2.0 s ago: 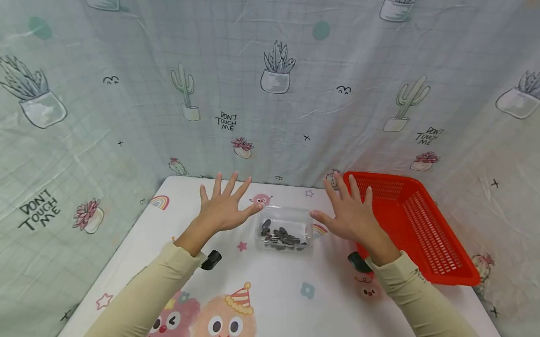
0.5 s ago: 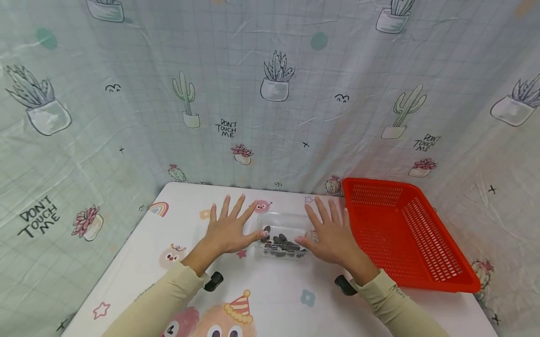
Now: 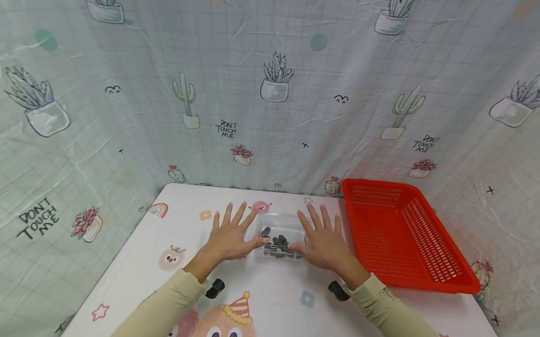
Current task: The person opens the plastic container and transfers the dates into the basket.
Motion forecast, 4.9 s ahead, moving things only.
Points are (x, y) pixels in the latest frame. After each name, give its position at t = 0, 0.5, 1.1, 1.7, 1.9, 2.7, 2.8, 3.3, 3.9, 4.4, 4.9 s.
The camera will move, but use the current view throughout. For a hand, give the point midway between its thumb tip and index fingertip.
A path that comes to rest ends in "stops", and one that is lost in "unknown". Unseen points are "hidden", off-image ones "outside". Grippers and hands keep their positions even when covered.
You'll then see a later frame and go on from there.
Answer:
left hand: (259, 224) (261, 230) (259, 237) (255, 242) (255, 242) (253, 244) (254, 244) (254, 245) stops

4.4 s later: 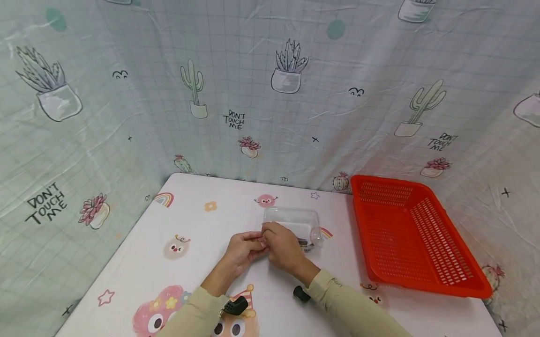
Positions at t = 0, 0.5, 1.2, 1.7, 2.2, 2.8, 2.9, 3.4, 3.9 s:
right hand: (265, 241) (264, 234) (292, 240) (301, 242) (289, 243) (298, 238) (298, 235) (304, 232) (313, 223)

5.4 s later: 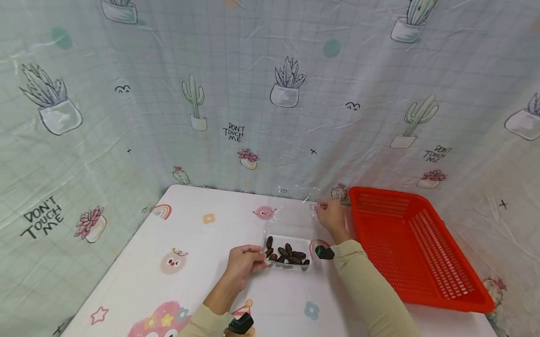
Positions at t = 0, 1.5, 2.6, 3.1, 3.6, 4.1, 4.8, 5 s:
dark brown date: hidden hidden hidden (291, 250) (293, 248) (297, 238) (314, 220) (320, 214)
right hand: (316, 206) (315, 214) (293, 259) (291, 261) (292, 256) (295, 238) (312, 219) (319, 214)

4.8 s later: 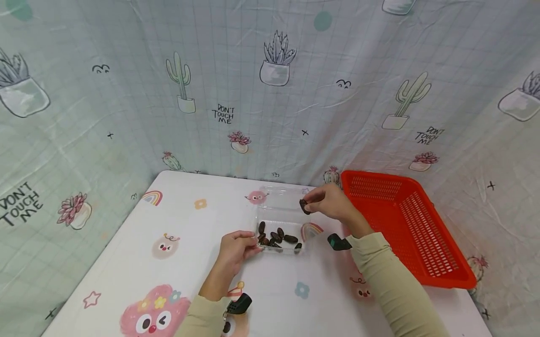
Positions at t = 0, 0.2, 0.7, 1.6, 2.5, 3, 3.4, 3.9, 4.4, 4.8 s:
dark brown date: (305, 206) (311, 200) (328, 193) (353, 184) (360, 186) (358, 191) (356, 193) (354, 195) (354, 198) (354, 200)
right hand: (303, 205) (309, 200) (326, 189) (352, 182) (361, 184) (358, 189) (356, 191) (354, 194) (354, 196) (355, 200)

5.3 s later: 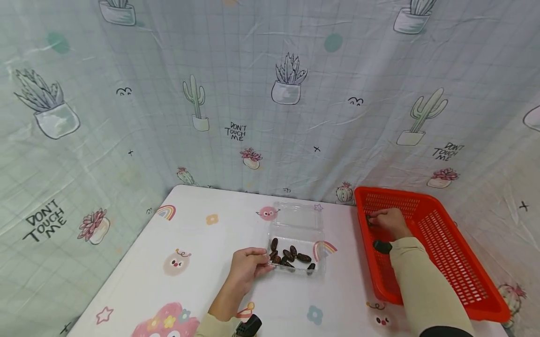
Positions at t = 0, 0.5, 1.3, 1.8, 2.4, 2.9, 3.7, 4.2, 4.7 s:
right hand: (371, 219) (373, 215) (354, 203) (336, 207) (313, 218) (294, 238) (289, 264) (288, 261) (291, 247)

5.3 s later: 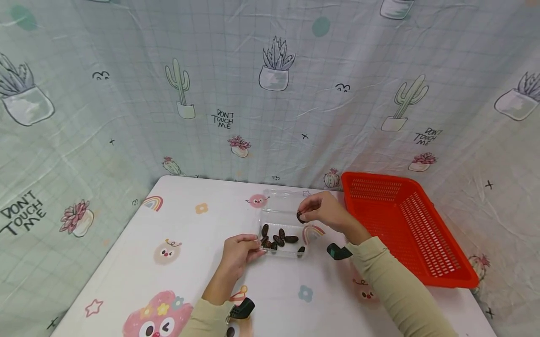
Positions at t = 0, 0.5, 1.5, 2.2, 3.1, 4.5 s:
dark brown date: (300, 217) (320, 204) (342, 194) (354, 193) (365, 196) (364, 198)
right hand: (297, 216) (318, 203) (341, 193) (353, 190) (364, 193) (362, 195)

